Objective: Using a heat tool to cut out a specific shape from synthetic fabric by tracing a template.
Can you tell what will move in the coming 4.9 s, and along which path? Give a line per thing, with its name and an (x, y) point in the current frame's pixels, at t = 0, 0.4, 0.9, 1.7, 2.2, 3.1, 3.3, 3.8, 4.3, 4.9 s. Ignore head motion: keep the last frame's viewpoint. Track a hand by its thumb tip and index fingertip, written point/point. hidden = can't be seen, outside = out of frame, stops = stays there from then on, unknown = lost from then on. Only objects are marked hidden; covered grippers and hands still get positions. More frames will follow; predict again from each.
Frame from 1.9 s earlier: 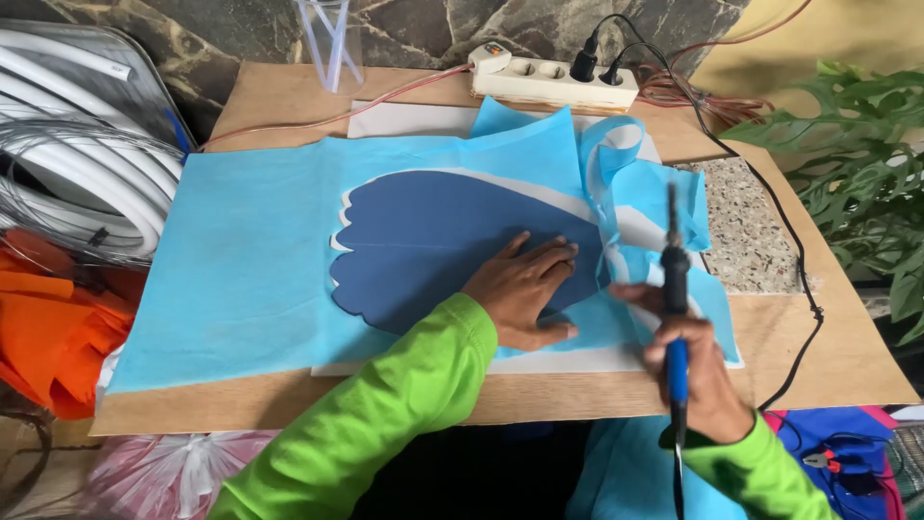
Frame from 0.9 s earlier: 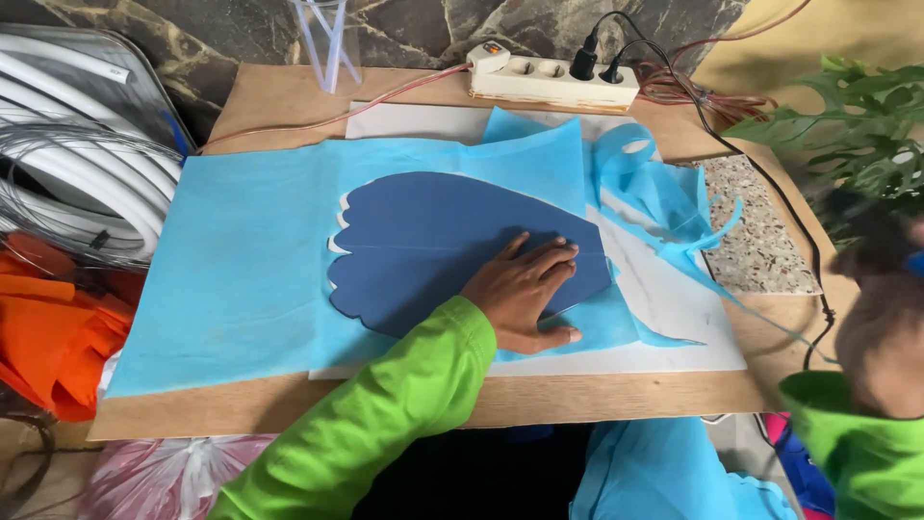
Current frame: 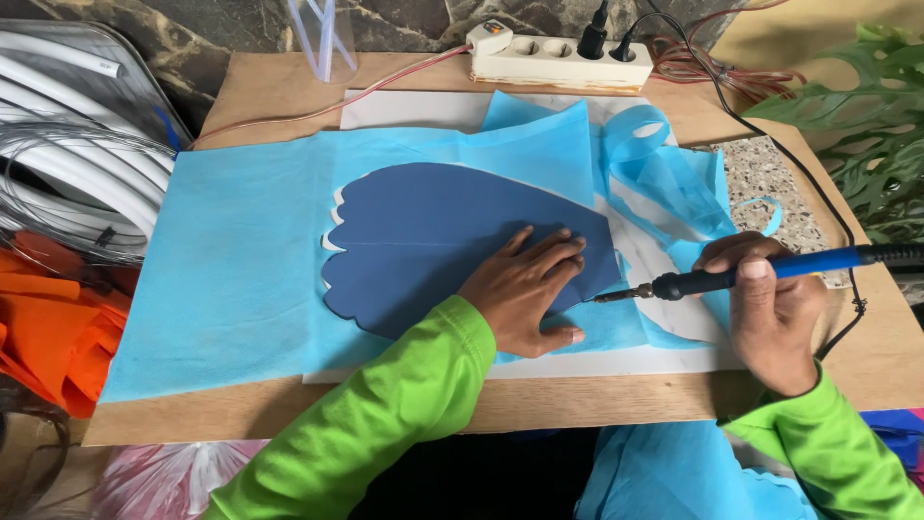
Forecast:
blue soldering iron: (736, 276) (748, 246) (752, 239) (775, 242) (811, 352) (772, 330) (765, 321) (702, 244) (713, 242) (811, 301)
left hand: (579, 336)/(580, 264) (577, 336)/(589, 270) (577, 335)/(592, 271) (577, 335)/(593, 272) (585, 356)/(587, 261) (612, 340)/(622, 255) (613, 341)/(612, 270) (604, 336)/(592, 271) (594, 320)/(597, 277) (593, 321)/(607, 279)
right hand: (755, 256)/(712, 269) (756, 222)/(721, 244) (757, 211)/(725, 237) (815, 214)/(772, 236) (780, 407)/(803, 350) (729, 316)/(735, 300) (720, 318)/(731, 295) (646, 287)/(672, 255) (666, 280)/(679, 257) (774, 318)/(772, 299)

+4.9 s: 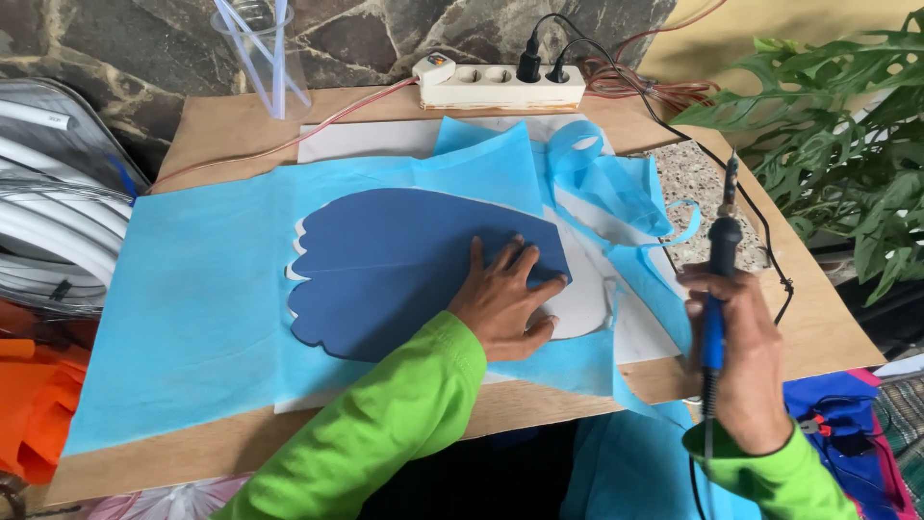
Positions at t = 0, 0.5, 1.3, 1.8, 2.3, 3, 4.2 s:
blue soldering iron: (719, 282) (747, 255) (782, 223) (717, 237) (742, 253) stops
dark blue petal template: (422, 269) (422, 269) (422, 269) (422, 269) (422, 269) (439, 272) (444, 362)
left hand: (550, 322)/(559, 282) (548, 323)/(545, 276) (552, 324)/(548, 275) (545, 322)/(545, 275) (508, 303)/(533, 267) (298, 318)/(278, 283) (378, 451)/(390, 457)
right hand: (701, 301)/(695, 284) outside/(917, 265) (787, 231)/(771, 230) (744, 249)/(721, 230) (638, 272)/(624, 237) (525, 262)/(551, 224) (634, 416)/(652, 392)

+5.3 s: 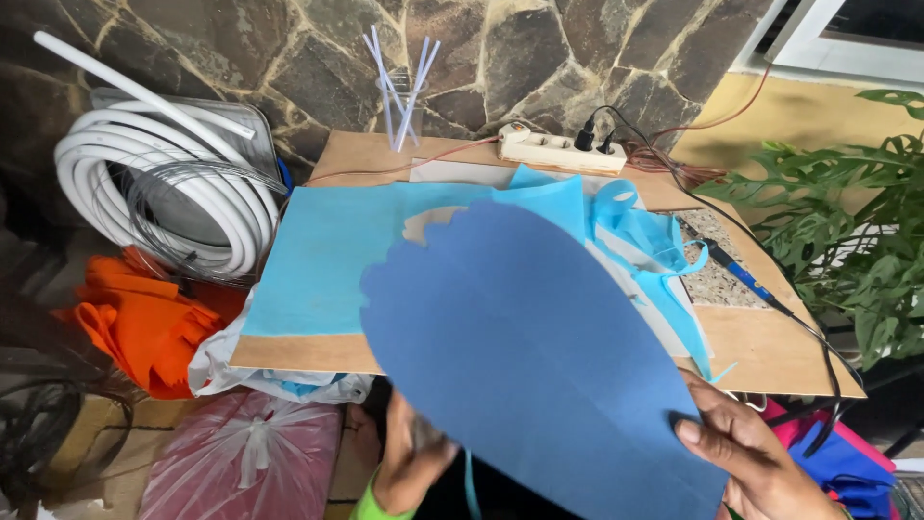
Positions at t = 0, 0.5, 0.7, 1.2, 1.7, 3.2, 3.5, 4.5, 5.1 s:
dark blue petal template: (541, 361) (532, 404) (541, 357) (561, 252) (556, 239) (556, 239) (556, 239) (545, 251) (557, 243)
light blue fabric petal: hidden hidden hidden (310, 398) (511, 376) (685, 493) (685, 482) (659, 439) (659, 439)
right hand: (682, 421)/(706, 415) (683, 474)/(680, 411) unknown

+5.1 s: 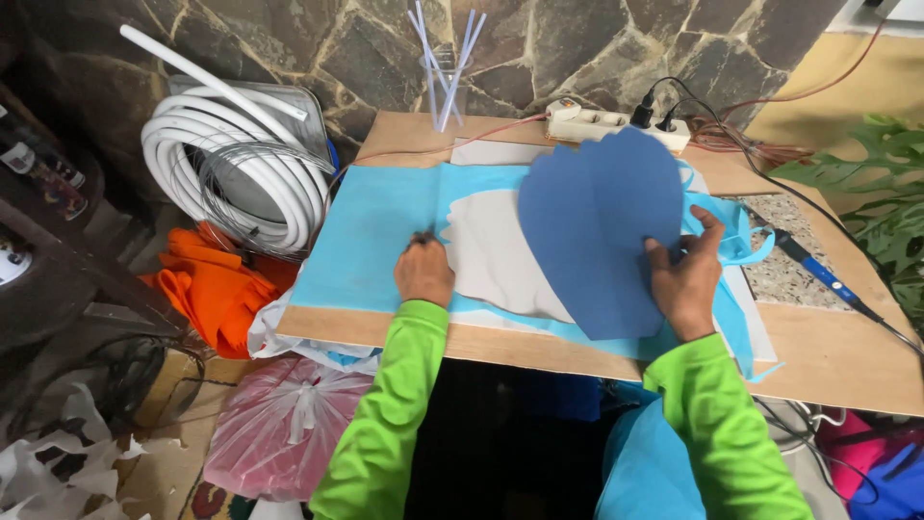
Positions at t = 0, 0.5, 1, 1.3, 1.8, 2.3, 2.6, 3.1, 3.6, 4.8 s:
dark blue petal template: (603, 231) (812, 167) (634, 173) (528, 176) (462, 249) (476, 254) (527, 261) (508, 259) (526, 256) (536, 264)
light blue fabric sheet: (378, 231) (437, 237) (524, 235) (482, 288) (545, 207) (561, 201) (601, 205) (597, 212) (602, 208) (617, 206)
left hand: (437, 260)/(430, 248) (535, 251)/(538, 253) (558, 278)/(552, 250) (473, 288)/(455, 257) (456, 302)/(432, 287) (495, 315)/(461, 299) (551, 331)/(518, 310) (537, 330)/(511, 314) (506, 328)/(488, 303) (495, 307)/(486, 274)
right hand: (656, 245)/(697, 211) (886, 284)/(893, 292) unknown

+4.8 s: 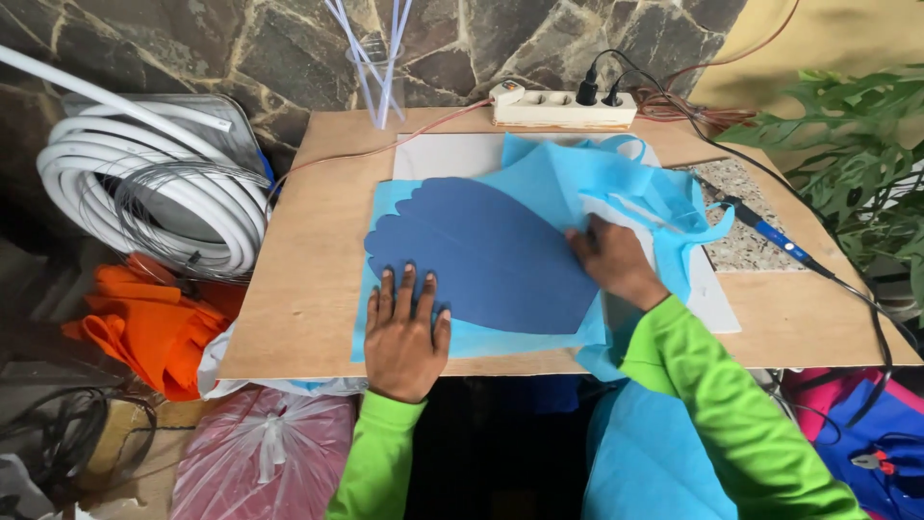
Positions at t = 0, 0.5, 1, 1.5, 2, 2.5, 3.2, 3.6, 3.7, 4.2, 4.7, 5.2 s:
dark blue petal template: (484, 260) (482, 260) (493, 260) (487, 258) (486, 261) (485, 265) (482, 259) (495, 239) (496, 239) (503, 251) stops
left hand: (445, 311)/(431, 277) (449, 312)/(435, 278) (465, 316)/(448, 281) (457, 315)/(441, 279) (464, 316)/(449, 280) (464, 316)/(444, 277) (470, 311)/(444, 272) (478, 286)/(457, 247) stops
right hand: (573, 231)/(583, 233) (602, 299)/(600, 234) (630, 288)/(626, 255) (600, 340)/(607, 284) (608, 327)/(607, 285) (567, 357)/(549, 308) (551, 338)/(558, 291) (558, 302)/(561, 250) (564, 282)/(569, 237) (581, 265)/(577, 240) (583, 257)/(576, 235) (587, 252)/(575, 231)

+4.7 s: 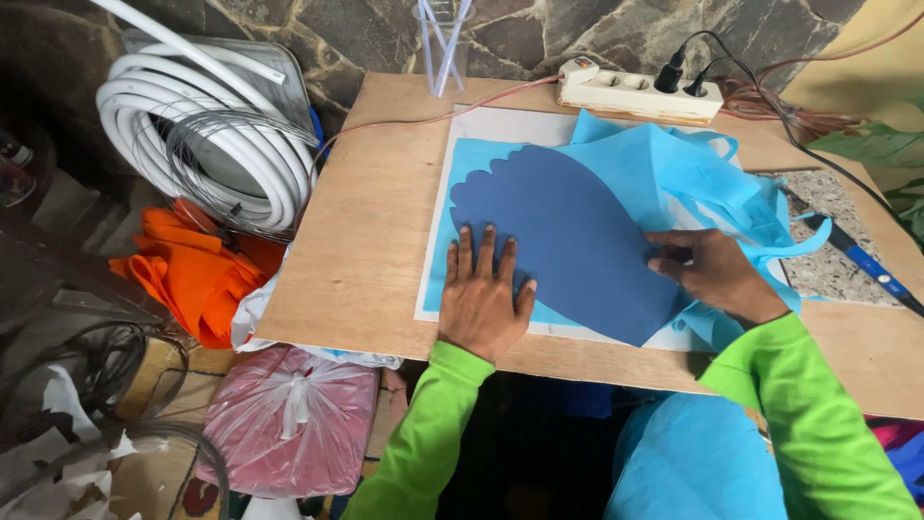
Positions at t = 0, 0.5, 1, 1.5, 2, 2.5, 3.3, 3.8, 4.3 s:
right hand: (651, 263)/(644, 238) (655, 259)/(644, 233) (676, 335)/(667, 302) (629, 331)/(665, 318) (639, 338)/(686, 305) (652, 328)/(696, 300) (717, 327)/(686, 306) (668, 352)/(646, 325) (646, 333)/(649, 331)

